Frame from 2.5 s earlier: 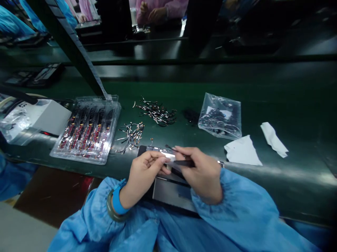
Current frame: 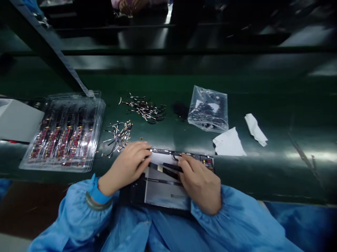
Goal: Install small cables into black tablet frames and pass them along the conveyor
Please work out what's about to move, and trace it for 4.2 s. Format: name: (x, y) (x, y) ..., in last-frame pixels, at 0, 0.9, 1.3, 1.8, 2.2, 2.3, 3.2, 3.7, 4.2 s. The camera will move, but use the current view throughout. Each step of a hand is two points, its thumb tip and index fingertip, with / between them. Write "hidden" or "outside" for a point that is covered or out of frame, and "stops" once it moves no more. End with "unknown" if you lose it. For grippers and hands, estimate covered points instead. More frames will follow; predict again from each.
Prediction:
black tablet frame with screen: (171, 178) (171, 178) (171, 178) (171, 178) (171, 178) (171, 178) (171, 178) (178, 170) (157, 140)
black tweezers: (172, 168) (170, 168) (172, 170) (183, 176) (183, 176) (184, 175) (200, 180) (244, 193) (224, 191)
thin black flex cable: (166, 153) (176, 154) (177, 155) (180, 160) (181, 159) (181, 159) (185, 159) (178, 145) hidden
left hand: (148, 159)/(151, 156) (162, 159)/(172, 160) (161, 159)/(171, 159) (163, 161)/(175, 157) (165, 162)/(175, 158) (165, 162)/(175, 158) (165, 159)/(176, 159) (170, 139)/(159, 143) (191, 166)/(178, 176)
right hand: (184, 164)/(179, 161) (182, 162)/(178, 163) (185, 163)/(179, 160) (199, 171)/(187, 162) (197, 169)/(189, 161) (197, 169)/(188, 161) (211, 173)/(201, 163) (229, 183)/(220, 202) (206, 191)/(200, 188)

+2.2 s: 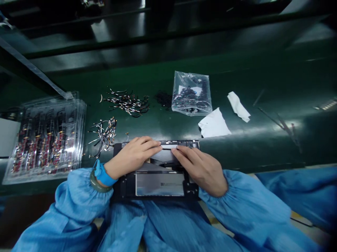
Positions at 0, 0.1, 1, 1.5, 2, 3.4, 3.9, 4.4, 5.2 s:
black tablet frame with screen: (159, 169) (159, 169) (159, 169) (164, 160) (135, 134) (185, 163) (138, 54) (111, 54) (111, 54)
black protective pad: (116, 190) (116, 190) (116, 190) (116, 190) (116, 190) (188, 200) (137, 64) (110, 70) (110, 70)
black tweezers: (170, 165) (170, 164) (185, 166) (227, 170) (209, 173) hidden (179, 71) (175, 96) (167, 142)
thin black flex cable: (166, 148) (167, 148) (170, 148) (161, 136) hidden (170, 137) hidden hidden hidden
left hand: (152, 155)/(161, 149) (151, 155)/(161, 149) (151, 151)/(161, 150) (152, 131)/(143, 137) (171, 154)/(159, 166) (141, 142)/(139, 136) (104, 145)/(107, 145) (62, 142)/(67, 140) (121, 152)/(121, 146)
right hand: (182, 156)/(174, 150) (182, 156)/(173, 149) (195, 157)/(185, 150) (212, 164)/(207, 183) (192, 175)/(189, 173) unknown

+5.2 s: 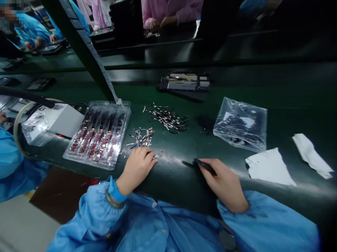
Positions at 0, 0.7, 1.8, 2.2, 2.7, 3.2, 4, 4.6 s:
black tweezers: (205, 167) (209, 133) (209, 142) (203, 144) (167, 150) (165, 159) (213, 132) (206, 129)
bunch of gold-tipped cables: (142, 138) (142, 138) (142, 138) (142, 138) (142, 138) (142, 138) (143, 136) (148, 144)
left hand: (155, 160)/(155, 154) (166, 163)/(168, 155) (163, 165)/(171, 159) (163, 165)/(171, 159) (165, 167)/(171, 160) (163, 168)/(170, 161) (156, 149)/(155, 137) (164, 159)/(166, 150)
right hand: (201, 166)/(197, 164) (209, 135)/(209, 134) (200, 144)/(201, 142) (198, 145)/(198, 145) (167, 150)/(166, 149) (172, 158)/(167, 151) (207, 131)/(205, 129) (199, 128)/(202, 126)

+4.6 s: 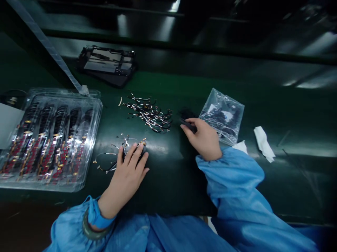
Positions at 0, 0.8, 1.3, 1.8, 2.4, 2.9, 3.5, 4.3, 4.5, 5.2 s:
black tweezers: (189, 125) (182, 136) (174, 140) (174, 141) (154, 149) (154, 155) (173, 141) (184, 140) (157, 156) (152, 156)
left hand: (146, 166)/(148, 154) (151, 165)/(154, 155) (153, 166)/(155, 155) (154, 168)/(158, 160) (153, 168)/(156, 159) (152, 169)/(156, 159) (145, 163)/(148, 153) (155, 172)/(155, 163) (154, 173)/(157, 164) (150, 171)/(156, 164)
right hand: (182, 126)/(184, 122) (174, 136)/(175, 136) (169, 141)/(166, 139) (169, 142)/(168, 139) (155, 148)/(151, 146) (158, 152)/(149, 147) (179, 139)/(173, 133) (180, 141)/(178, 139) (160, 153)/(157, 152) (156, 152)/(151, 150)

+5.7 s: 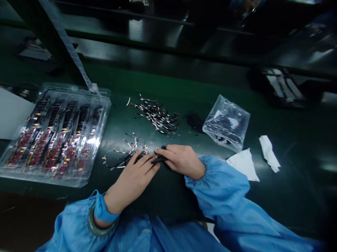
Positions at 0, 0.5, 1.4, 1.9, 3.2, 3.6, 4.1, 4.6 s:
black tweezers: (160, 160) (198, 137) (211, 141) (203, 143) (163, 161) (179, 151) (164, 159) (157, 163)
right hand: (162, 156)/(155, 152) (197, 138)/(195, 136) (202, 140)/(201, 140) (197, 141)/(197, 139) (163, 157)/(161, 156) (174, 150)/(171, 148) (162, 155)/(160, 155) (161, 162)/(157, 155)

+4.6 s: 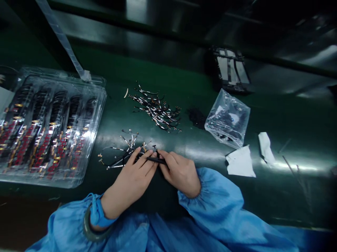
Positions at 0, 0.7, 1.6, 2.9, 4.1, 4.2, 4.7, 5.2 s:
black tweezers: (157, 160) (200, 125) (205, 140) (189, 141) (166, 162) (169, 163) (161, 173) (157, 161)
left hand: (152, 171)/(158, 162) (151, 171)/(159, 161) (152, 170)/(159, 160) (152, 173)/(159, 162) (155, 174)/(158, 162) (155, 173)/(158, 161) (154, 173)/(158, 160) (150, 166)/(152, 153)
right hand: (161, 159)/(157, 152) (191, 127)/(189, 125) (195, 137)/(193, 137) (183, 141)/(181, 140) (165, 156)/(162, 156) (167, 157)/(164, 155) (168, 166)/(157, 154) (159, 155)/(151, 148)

